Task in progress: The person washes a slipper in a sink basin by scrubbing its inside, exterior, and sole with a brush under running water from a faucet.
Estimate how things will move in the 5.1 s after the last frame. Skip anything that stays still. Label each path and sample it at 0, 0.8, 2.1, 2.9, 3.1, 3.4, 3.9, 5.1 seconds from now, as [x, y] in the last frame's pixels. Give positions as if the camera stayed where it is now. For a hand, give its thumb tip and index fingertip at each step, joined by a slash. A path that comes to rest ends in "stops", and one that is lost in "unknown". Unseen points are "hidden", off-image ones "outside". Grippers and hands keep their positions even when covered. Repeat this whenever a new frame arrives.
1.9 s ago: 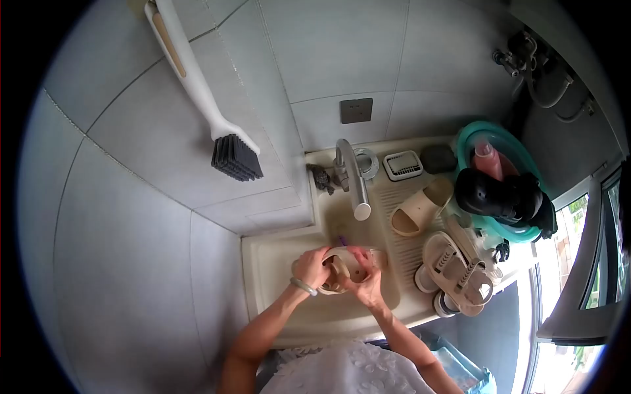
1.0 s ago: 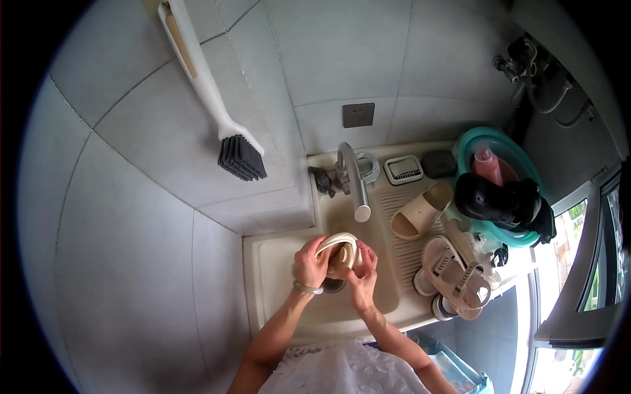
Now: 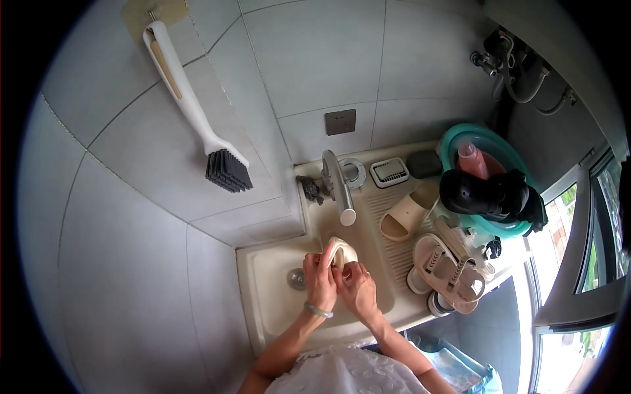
beige slide slipper: [340, 255] [330, 263] [338, 271] [340, 262] [344, 264] [342, 264] [346, 262] [346, 253]
left hand: [329, 266]/[332, 246] [323, 266]/[325, 246] [334, 252]/[329, 250] [339, 235]/[338, 233] [343, 238]/[342, 237] [342, 236]/[341, 234] [342, 235]/[340, 230] [342, 234]/[344, 225]
right hand: [337, 273]/[347, 271] [330, 268]/[338, 267] [341, 271]/[354, 248] [346, 178]/[351, 176] [347, 179]/[348, 186] [349, 180]/[345, 187] [349, 181]/[345, 187] [347, 233]/[349, 223]

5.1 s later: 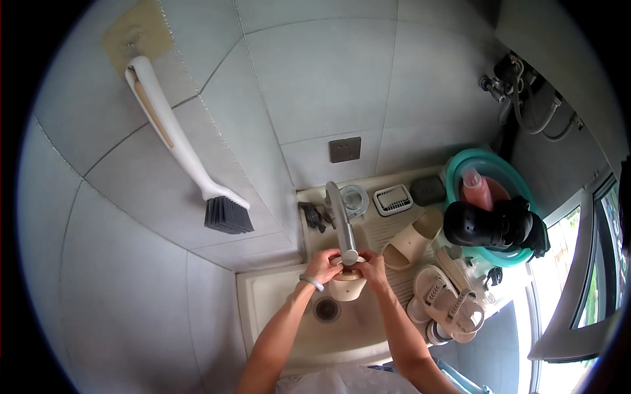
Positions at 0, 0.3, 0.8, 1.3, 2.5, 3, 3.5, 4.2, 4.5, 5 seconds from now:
beige slide slipper: [347, 284] [342, 287] [344, 285] [341, 286] [332, 286] [312, 291] [312, 292] [314, 290] [315, 289] [319, 296]
purple scrub brush: hidden hidden hidden hidden hidden hidden [364, 298] [340, 277] stops
left hand: [343, 265]/[345, 256] [343, 258]/[332, 256] [347, 277]/[345, 257] [340, 272]/[340, 260] [310, 274]/[332, 276] [339, 291]/[339, 278] [326, 276]/[337, 272] [327, 270]/[343, 268] [329, 268]/[343, 266] [331, 275]/[349, 269]
right hand: [349, 264]/[351, 254] [355, 263]/[354, 260] [355, 262]/[350, 256] [355, 279]/[357, 266] [357, 276]/[353, 278] [344, 303]/[347, 284] [364, 308]/[364, 303] [342, 296]/[345, 282] [345, 284]/[347, 273] [348, 294]/[349, 282]

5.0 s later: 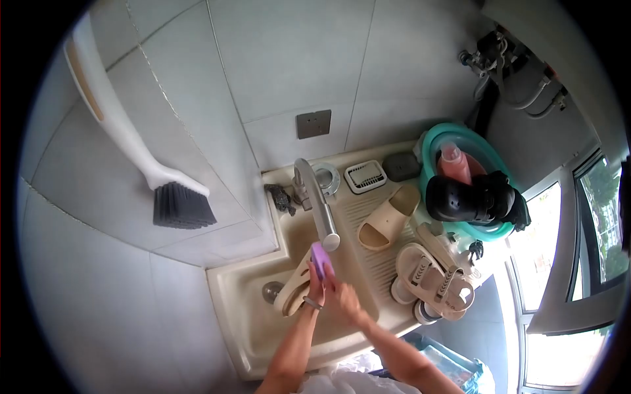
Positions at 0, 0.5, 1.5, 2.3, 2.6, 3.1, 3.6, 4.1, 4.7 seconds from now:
beige slide slipper: [297, 285] [300, 278] [298, 277] [312, 262] [311, 261] [308, 266] [311, 269] [308, 269] [309, 254]
purple scrub brush: [321, 262] [323, 251] [321, 263] [320, 270] [318, 273] [326, 254] [330, 252] [337, 270] [317, 268]
left hand: [307, 262]/[324, 253] [306, 263]/[326, 255] [299, 263]/[322, 255] [296, 259]/[316, 249] [293, 259]/[316, 249] [292, 259]/[316, 247] [328, 280]/[327, 268] [326, 272]/[324, 270] [305, 260]/[312, 256]
right hand: [328, 280]/[327, 267] [327, 273]/[329, 260] [326, 279]/[327, 269] [326, 291]/[327, 275] [324, 290]/[324, 272] [329, 276]/[331, 258] [332, 257]/[332, 247] [345, 277]/[344, 267] [325, 289]/[323, 271]

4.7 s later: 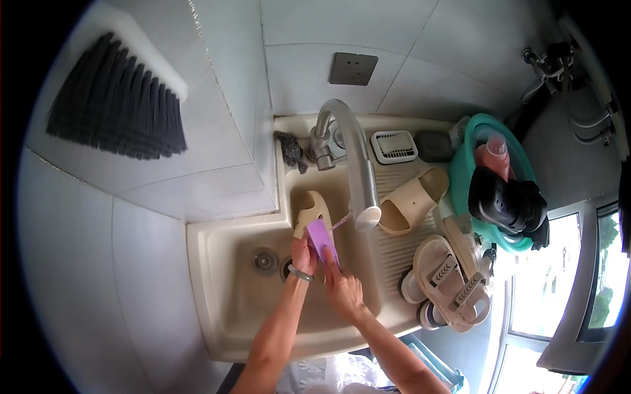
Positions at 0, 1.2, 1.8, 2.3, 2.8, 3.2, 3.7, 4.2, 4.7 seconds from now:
beige slide slipper: [313, 223] [323, 231] [323, 258] [319, 264] [331, 249] [333, 253] [324, 249] [318, 267] [310, 271]
purple scrub brush: [321, 242] [347, 209] [318, 214] [331, 236] [342, 249] [353, 232] [321, 215] [327, 240] [328, 247]
left hand: [307, 230]/[315, 226] [317, 237]/[319, 229] [316, 246]/[308, 224] [324, 252]/[318, 247] [335, 238]/[324, 225] [334, 243]/[331, 234] [319, 236]/[312, 224] [312, 265]/[306, 253] [299, 284]/[290, 272]
right hand: [327, 270]/[328, 248] [348, 220]/[349, 213] [329, 253]/[341, 213] [335, 260]/[336, 244] [342, 263]/[343, 245] [353, 247]/[349, 238] [329, 231]/[326, 223] [332, 260]/[330, 252] [328, 250]/[327, 249]

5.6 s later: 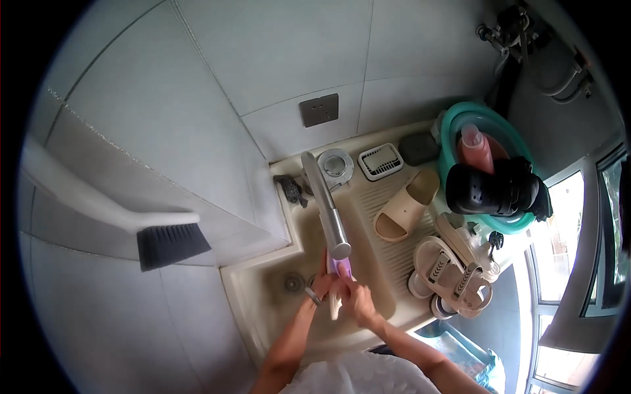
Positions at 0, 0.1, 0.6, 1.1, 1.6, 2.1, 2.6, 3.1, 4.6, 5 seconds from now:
beige slide slipper: [334, 292] [341, 295] [331, 287] [326, 294] [338, 288] [315, 282] [313, 275] [309, 271] [308, 254] [315, 271]
purple scrub brush: [342, 268] [349, 262] [333, 247] [330, 258] [348, 230] [336, 262] [343, 258] [335, 266] [334, 265] [328, 273]
left hand: [342, 276]/[334, 251] [344, 278]/[337, 251] [318, 266]/[333, 269] [312, 266]/[332, 264] [333, 270]/[335, 262] [338, 276]/[318, 254] [341, 276]/[314, 255] [336, 272]/[307, 249] [314, 261]/[301, 258] [324, 283]/[312, 273]
right hand: [345, 276]/[343, 271] [347, 269]/[345, 265] [350, 266]/[345, 256] [349, 276]/[343, 262] [356, 250]/[353, 238] [343, 278]/[340, 267] [347, 269]/[346, 253] [343, 276]/[342, 271] [348, 283]/[349, 267] [337, 286]/[337, 285]

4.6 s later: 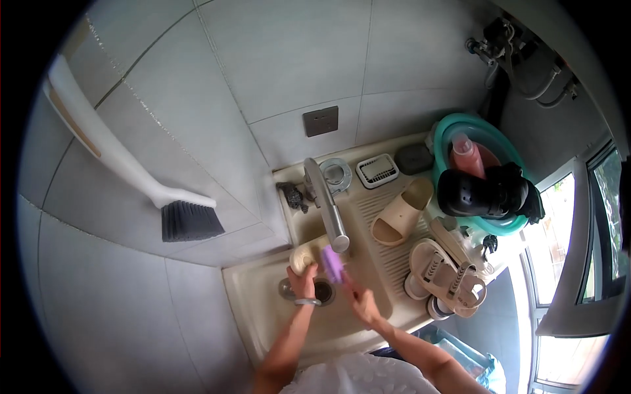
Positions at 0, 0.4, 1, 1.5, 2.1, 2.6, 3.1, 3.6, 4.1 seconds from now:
beige slide slipper: [309, 256] [314, 273] [327, 283] [326, 283] [332, 280] [337, 273] [334, 273] [335, 269] [330, 262]
purple scrub brush: [333, 266] [327, 276] [341, 270] [327, 268] [340, 249] [354, 249] [344, 230] [351, 235] [348, 237]
left hand: [314, 262]/[302, 260] [323, 286]/[311, 276] [316, 262]/[335, 262] [314, 264]/[331, 262] [322, 253]/[338, 251] [336, 255]/[348, 257] [327, 244]/[336, 247] [336, 243]/[343, 250] [335, 250]/[336, 250]
right hand: [346, 283]/[347, 268] [335, 288]/[336, 287] [344, 273]/[344, 269] [334, 284]/[334, 271] [345, 271]/[346, 260] [357, 277]/[360, 258] [346, 255]/[348, 241] [353, 261]/[356, 246] [351, 258]/[354, 246]

